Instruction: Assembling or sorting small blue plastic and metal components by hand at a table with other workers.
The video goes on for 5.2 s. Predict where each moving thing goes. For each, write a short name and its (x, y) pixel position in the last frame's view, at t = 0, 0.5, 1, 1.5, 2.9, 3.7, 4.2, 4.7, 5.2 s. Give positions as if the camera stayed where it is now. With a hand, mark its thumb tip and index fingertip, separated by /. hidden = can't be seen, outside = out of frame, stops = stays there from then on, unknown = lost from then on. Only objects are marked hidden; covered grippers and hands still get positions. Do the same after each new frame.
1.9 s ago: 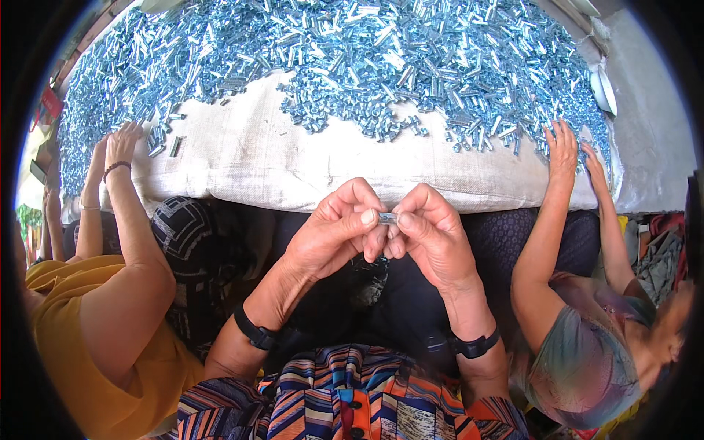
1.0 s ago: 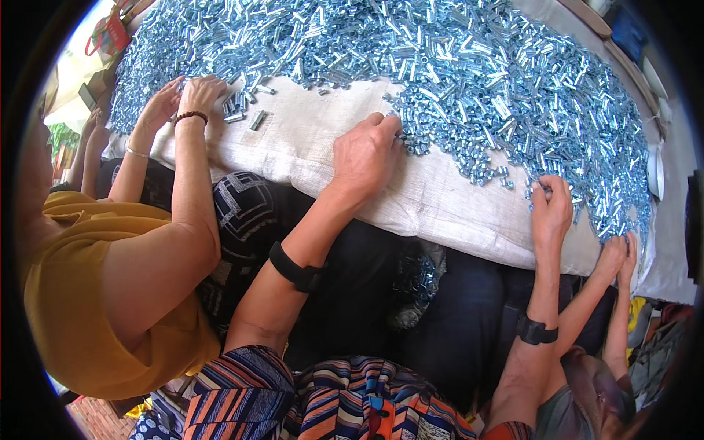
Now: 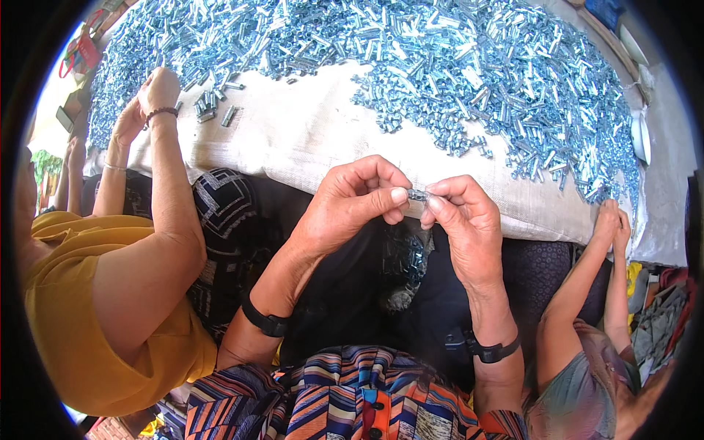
metal sleeve: (418, 195) (415, 232) (425, 236) hidden hidden hidden hidden hidden hidden
metal sleeve: hidden hidden hidden hidden (419, 188) (416, 189) (415, 199) (431, 249) hidden
left hand: (402, 193)/(404, 190) (403, 232)/(401, 227) (415, 242)/(415, 233) (354, 111)/(351, 99) (403, 180)/(408, 178) (399, 188)/(400, 184) (399, 200)/(398, 194) (393, 193)/(391, 190) (358, 103)/(360, 95)
right hand: (433, 199)/(432, 195) (431, 227)/(426, 228) (436, 236)/(432, 233) (451, 149)/(455, 148) (431, 195)/(427, 176) (439, 184)/(438, 189) (438, 192)/(434, 201) (443, 238)/(441, 241) (449, 114)/(452, 106)

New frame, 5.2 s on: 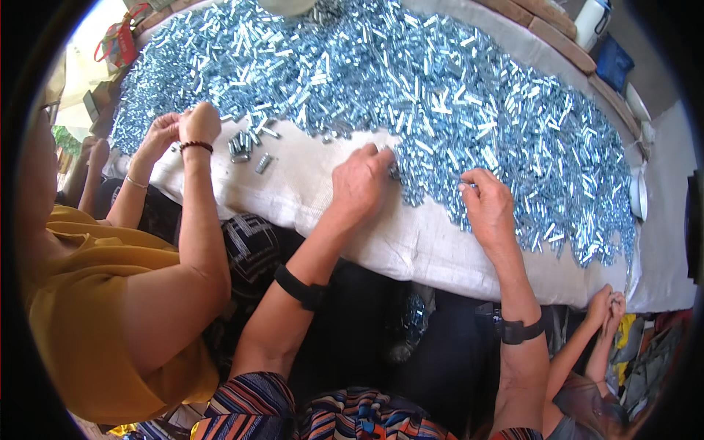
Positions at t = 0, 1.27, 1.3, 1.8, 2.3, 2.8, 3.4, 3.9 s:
metal sleeve: hidden (432, 262) (433, 262) (439, 268) (440, 271) (438, 320) hidden hidden
left hand: (384, 170)/(387, 163) (418, 254)/(420, 250) (418, 255)/(420, 251) (422, 262)/(425, 258) (428, 275)/(429, 269) (432, 332)/(434, 320) (376, 182)/(380, 173) (387, 166)/(388, 157)
right hand: (464, 189)/(468, 182) (444, 266)/(442, 259) (444, 268)/(442, 261) (438, 279)/(439, 262) (457, 270)/(457, 271) (455, 306)/(452, 310) (449, 306)/(451, 302) (430, 151)/(434, 147)

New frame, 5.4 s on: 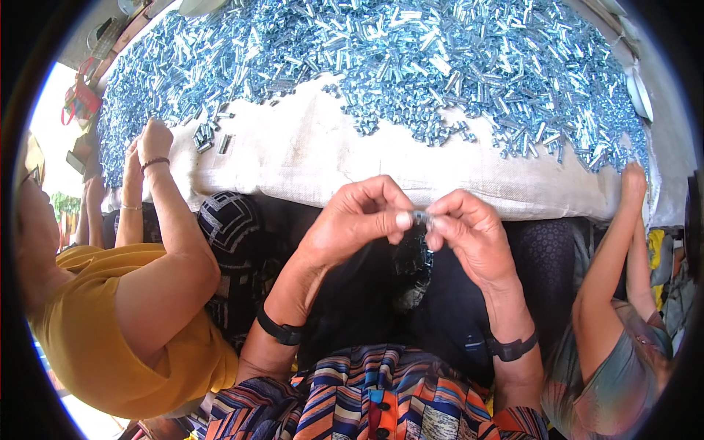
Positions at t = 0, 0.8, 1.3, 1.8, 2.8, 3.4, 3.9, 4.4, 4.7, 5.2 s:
metal sleeve: hidden hidden hidden (389, 100) (427, 195) (421, 226) (421, 219) (413, 228) (409, 262) (408, 267)
left hand: (409, 218)/(407, 214) (345, 121)/(343, 110) (353, 114)/(345, 106) (341, 132)/(344, 126) (407, 195)/(412, 190) (415, 237)/(414, 226) (400, 222)/(411, 214) (401, 236)/(406, 226) (402, 278)/(402, 263) (375, 248)/(381, 232)
right hand: (437, 220)/(433, 217) (427, 148)/(432, 146) (388, 78)/(393, 69) (387, 102)/(387, 91) (447, 191)/(446, 190) (438, 216)/(436, 227) (441, 210)/(440, 219) (433, 219)/(433, 228) (426, 246)/(426, 253) (417, 256)/(420, 259)

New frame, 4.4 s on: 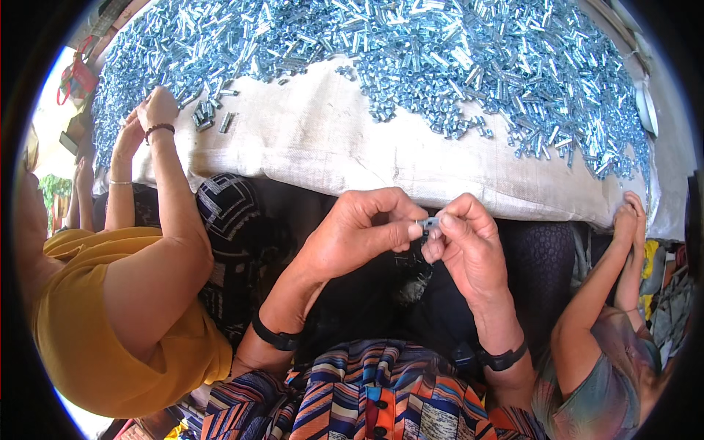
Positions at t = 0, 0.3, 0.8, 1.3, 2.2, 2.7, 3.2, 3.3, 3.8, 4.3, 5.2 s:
metal sleeve: (429, 222) (425, 257) (422, 262) hidden hidden hidden hidden hidden hidden hidden hidden
metal sleeve: hidden hidden hidden hidden (435, 145) (437, 190) (438, 225) (437, 234) hidden hidden hidden
left hand: (416, 230)/(421, 219) (418, 274)/(418, 258) (388, 241)/(394, 224) (374, 128)/(368, 116) (393, 156)/(404, 150) (418, 184)/(422, 182) (429, 229)/(432, 219) (427, 237)/(429, 229) (372, 151)/(369, 144) (385, 122)/(373, 116) (401, 163)/(414, 155)
right hand: (450, 214)/(448, 223) (442, 241)/(441, 248) (432, 251)/(434, 254) (425, 77)/(428, 60) (447, 154)/(436, 140) (453, 198)/(448, 184) (456, 225)/(447, 217) (456, 232)/(446, 224) (453, 226)/(450, 217) (400, 68)/(396, 67) (439, 160)/(438, 157)

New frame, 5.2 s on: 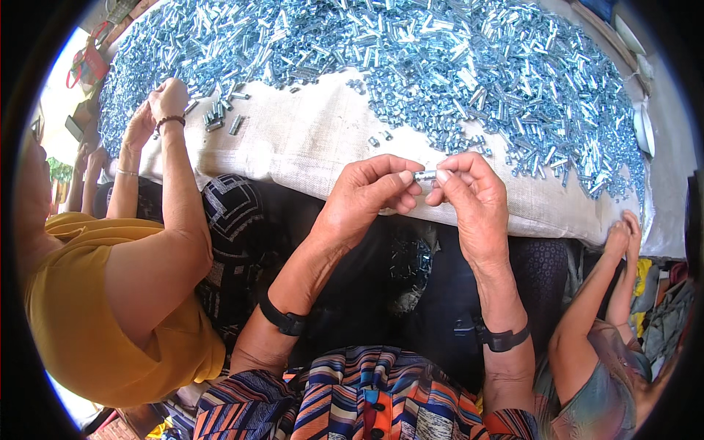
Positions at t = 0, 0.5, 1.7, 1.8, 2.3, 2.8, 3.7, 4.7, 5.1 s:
metal sleeve: (427, 176) (422, 189) (412, 208) (415, 218) hidden hidden hidden hidden hidden
metal sleeve: hidden hidden hidden hidden hidden hidden (451, 208) (442, 264) hidden
left hand: (405, 176)/(417, 169) (398, 184)/(405, 183) (395, 196)/(392, 204) (399, 207)/(399, 214) (365, 155)/(373, 144) (370, 149)/(369, 142) (430, 198)/(435, 195) (425, 245)/(427, 234) (387, 147)/(381, 139)
right hand: (441, 175)/(440, 172) (439, 192)/(438, 188) (432, 212)/(429, 212) (432, 218)/(427, 218) (463, 204)/(462, 206) (447, 89)/(452, 85) (458, 219)/(458, 208) (458, 264)/(453, 258) (465, 118)/(469, 114)

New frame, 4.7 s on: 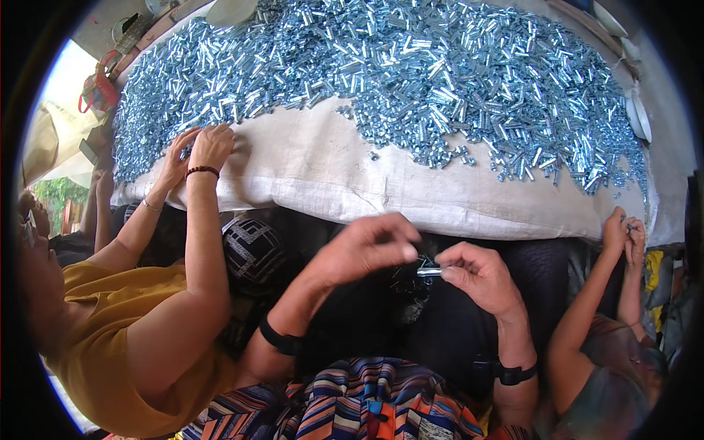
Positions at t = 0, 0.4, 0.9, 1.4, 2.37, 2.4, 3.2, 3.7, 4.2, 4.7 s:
metal sleeve: hidden hidden hidden (441, 229) (452, 266) (452, 269) hidden hidden hidden hidden
metal sleeve: hidden hidden hidden hidden hidden hidden hidden hidden (447, 198) (454, 237)
small metal nut: hidden hidden hidden hidden hidden hidden hidden hidden (426, 196) (444, 230)
left hand: (411, 254)/(414, 243) (374, 165)/(368, 158) (365, 155)/(361, 150) (430, 231)/(432, 227) (443, 260)/(440, 257) (445, 263)/(440, 259) (391, 193)/(388, 187) (409, 164)/(403, 154) (418, 196)/(424, 188) (434, 226)/(438, 223)
right hand: (446, 270)/(441, 265) (444, 129)/(448, 125) (454, 139)/(456, 129) (448, 238)/(448, 227) (461, 273)/(459, 266) (461, 275)/(459, 268) (465, 193)/(465, 189) (449, 124)/(448, 125) (459, 206)/(458, 203) (462, 246)/(462, 232)

